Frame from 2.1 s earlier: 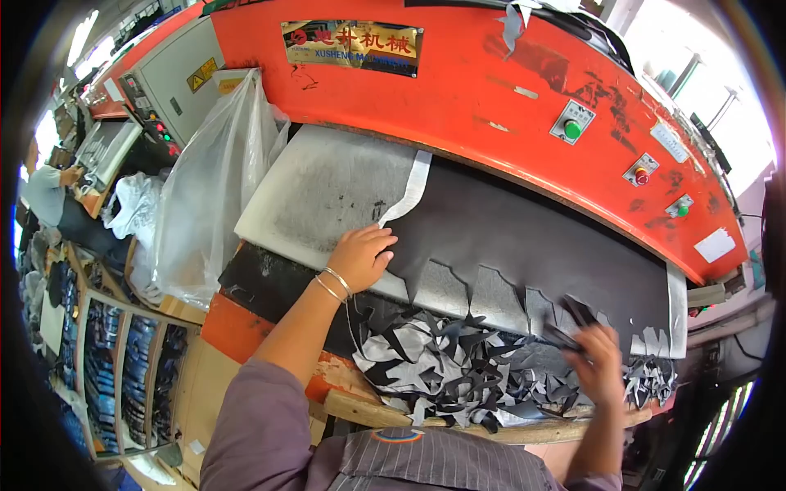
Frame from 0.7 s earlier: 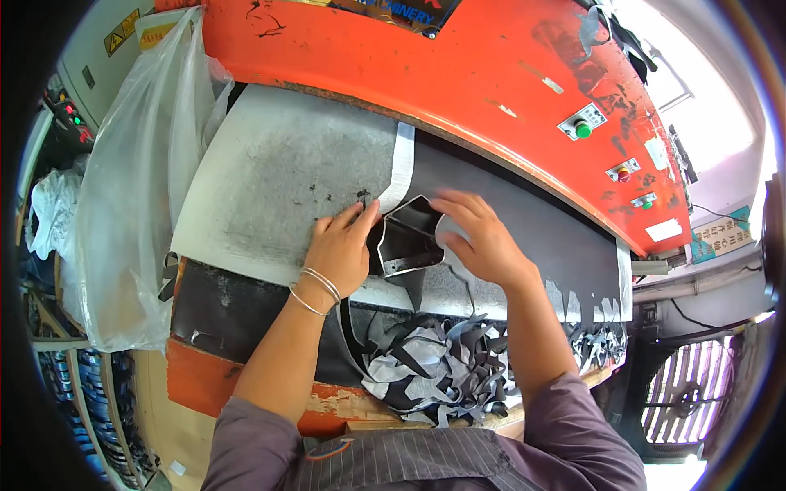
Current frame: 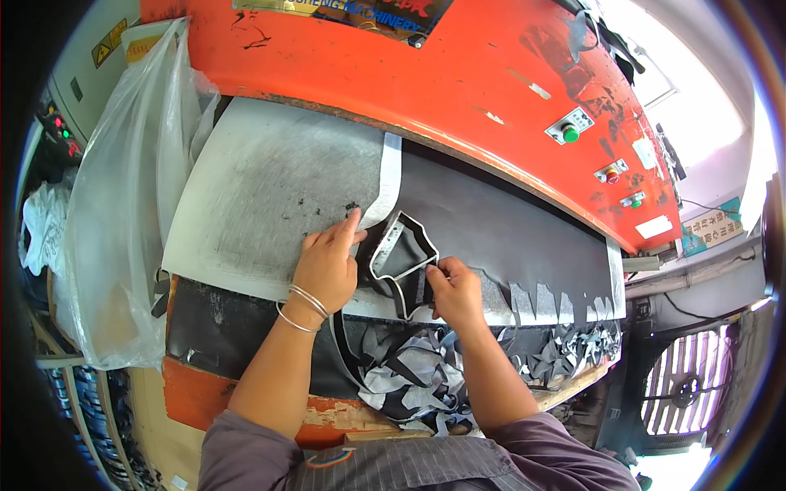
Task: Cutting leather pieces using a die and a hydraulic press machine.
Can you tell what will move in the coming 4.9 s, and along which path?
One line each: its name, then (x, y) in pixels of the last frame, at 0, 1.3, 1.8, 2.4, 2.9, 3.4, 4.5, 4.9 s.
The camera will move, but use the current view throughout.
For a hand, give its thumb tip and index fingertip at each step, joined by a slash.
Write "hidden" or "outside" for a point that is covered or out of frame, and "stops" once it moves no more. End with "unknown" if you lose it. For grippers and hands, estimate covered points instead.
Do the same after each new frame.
steel cutting die: (403, 261) (384, 264) (418, 261) (402, 257) (380, 241) (368, 238) (394, 254) (387, 255)
left hand: (345, 254)/(358, 209) (332, 266)/(342, 224) (343, 268)/(355, 223) (343, 272)/(357, 225) (314, 260)/(332, 211) (305, 245)/(324, 203) (328, 262)/(343, 226) (322, 284)/(330, 245)
right hand: (431, 266)/(432, 274) (396, 249)/(387, 221) (447, 265)/(451, 267) (420, 279)/(430, 280) (359, 305)/(430, 243) (359, 287)/(416, 238) (389, 305)/(418, 276) (391, 307)/(441, 231)

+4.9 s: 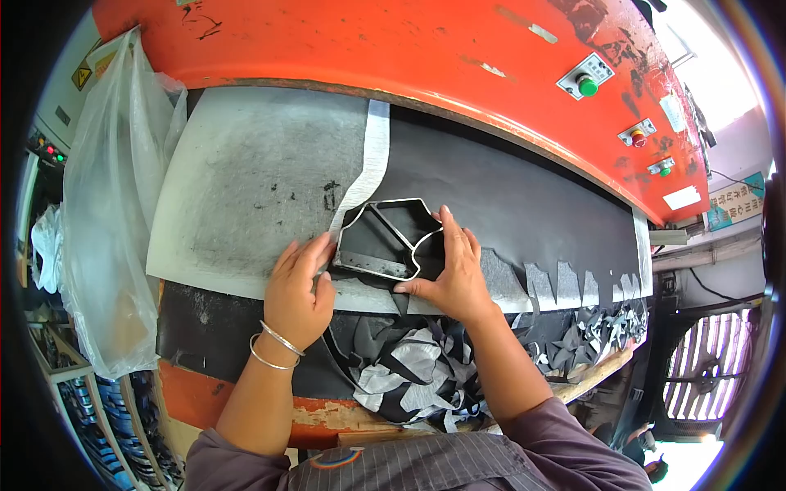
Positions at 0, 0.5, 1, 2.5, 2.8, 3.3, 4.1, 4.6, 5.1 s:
steel cutting die: (387, 241) (385, 245) (363, 239) (369, 232) (347, 231) hidden hidden (322, 305) (333, 410)
left hand: (322, 275)/(326, 235) (316, 280)/(320, 236) (283, 281)/(287, 235) (307, 257)/(304, 212) (372, 256)/(370, 237) (583, 233)/(561, 241) (458, 386)/(447, 384) (326, 437)/(319, 419) (336, 417)/(292, 347)
right hand: (398, 294)/(448, 210) (397, 300)/(453, 218) (374, 297)/(431, 215) (374, 270)/(434, 207) (545, 263)/(581, 233) (677, 229)/(678, 230) (461, 295)/(452, 265) (317, 343)/(322, 323) (347, 409)/(330, 388)

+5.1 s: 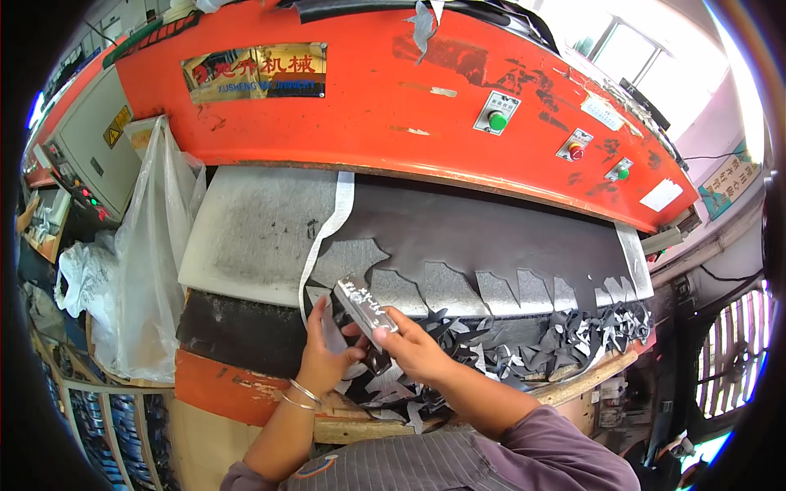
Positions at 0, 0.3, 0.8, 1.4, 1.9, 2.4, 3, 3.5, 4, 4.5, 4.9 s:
steel cutting die: (365, 322) (407, 228) (397, 220) (406, 231) stops
cut leather piece with grey backing: (333, 329) (357, 350) (345, 364) stops
left hand: (364, 351)/(325, 298) (349, 348)/(340, 322) (338, 367)/(329, 339) (364, 291)/(354, 257) (377, 263)/(365, 220) (376, 261)/(361, 219) (368, 261)/(353, 219) (376, 265)/(360, 224) (379, 265)/(369, 224) stops
right hand: (376, 325)/(361, 317) (385, 260)/(400, 234) (402, 233)/(410, 207) (401, 276)/(423, 249) (408, 275)/(436, 237) (411, 268)/(430, 249) (402, 209)/(381, 199) (432, 238)/(437, 245) (409, 279)/(431, 236) stops

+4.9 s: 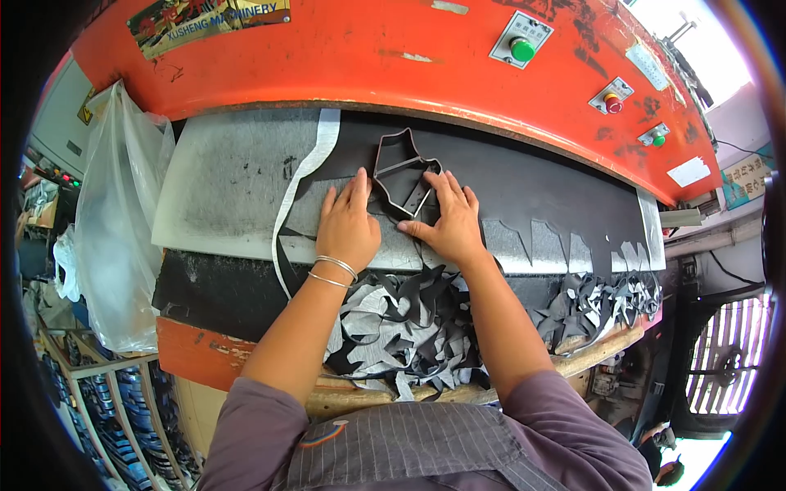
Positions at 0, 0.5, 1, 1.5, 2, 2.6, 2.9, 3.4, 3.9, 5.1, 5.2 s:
steel cutting die: (404, 174) (401, 189) (414, 214) (406, 198) (380, 162) (366, 160) (360, 156) (370, 150) (444, 208) (371, 170) (372, 165)
left hand: (363, 215)/(358, 168) (361, 218)/(355, 172) (421, 409)/(406, 407) (401, 434)/(403, 423) (322, 178)/(319, 139) (334, 164)/(329, 126) (330, 162)/(329, 128) (323, 153)/(328, 122) (576, 175)/(563, 172) (399, 417)/(391, 416) (400, 413)/(393, 413)
right hand: (402, 228)/(431, 176) (400, 233)/(430, 172) (416, 241)/(435, 191) (409, 166)/(391, 151) (408, 158)/(420, 159) (385, 203)/(410, 162) (387, 203)/(411, 159) (384, 197)/(412, 150) (698, 186)/(698, 183) (386, 210)/(400, 158) (378, 201)/(393, 153)

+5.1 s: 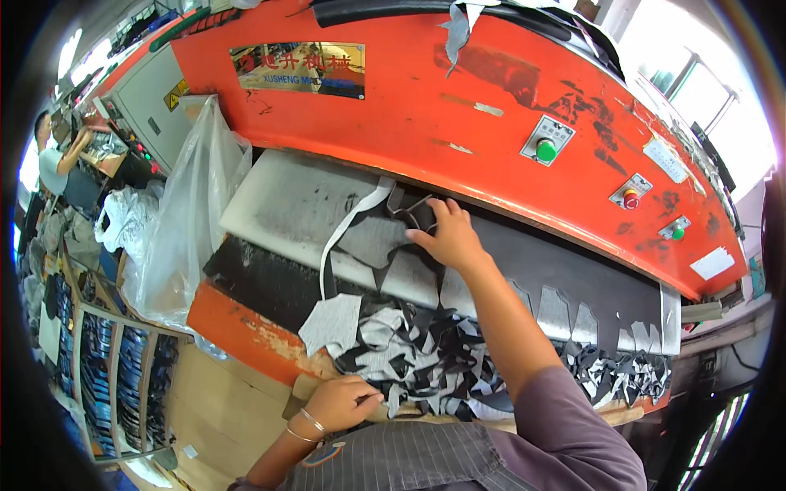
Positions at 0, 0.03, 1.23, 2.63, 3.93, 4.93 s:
steel cutting die: (411, 206) (413, 203) (460, 224) (473, 228) (469, 245) (467, 219)
left hand: (379, 395)/(373, 394) (381, 390)/(375, 391) (391, 264)/(388, 241) (428, 227)/(433, 205) (441, 414)/(433, 412) (428, 221)/(429, 192)
right hand: (416, 238)/(435, 203) (412, 231)/(432, 199) (463, 251)/(471, 221) (477, 268)/(498, 232) (486, 281)/(506, 247) (483, 260)/(494, 225)

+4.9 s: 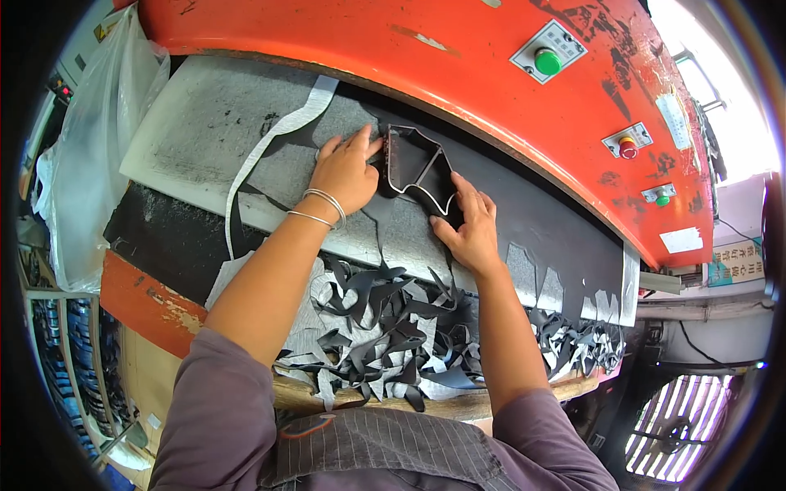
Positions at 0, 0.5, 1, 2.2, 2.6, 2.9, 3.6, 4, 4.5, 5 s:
steel cutting die: (418, 168) (431, 169) hidden (472, 156) (412, 187) (489, 210) (499, 194) (503, 194) (518, 235) hidden
cut black leather piece: hidden hidden hidden hidden (345, 196) (366, 267) (326, 277) stops
left hand: (363, 167)/(366, 126) (365, 164)/(370, 122) (613, 206)/(583, 211) (401, 355)/(400, 344) (379, 133)/(389, 151) (399, 243)/(384, 244) (433, 207)/(436, 160) (433, 210)/(436, 164) (498, 205)/(493, 188) (469, 424)/(449, 428)
right hand: (436, 223)/(455, 177) (439, 220)/(465, 172) (703, 267)/(706, 267) (436, 248)/(456, 187) (404, 236)/(406, 198) (458, 256)/(459, 219) (486, 245)/(512, 204) (487, 246)/(512, 204) (644, 256)/(655, 239) (543, 407)/(560, 369)

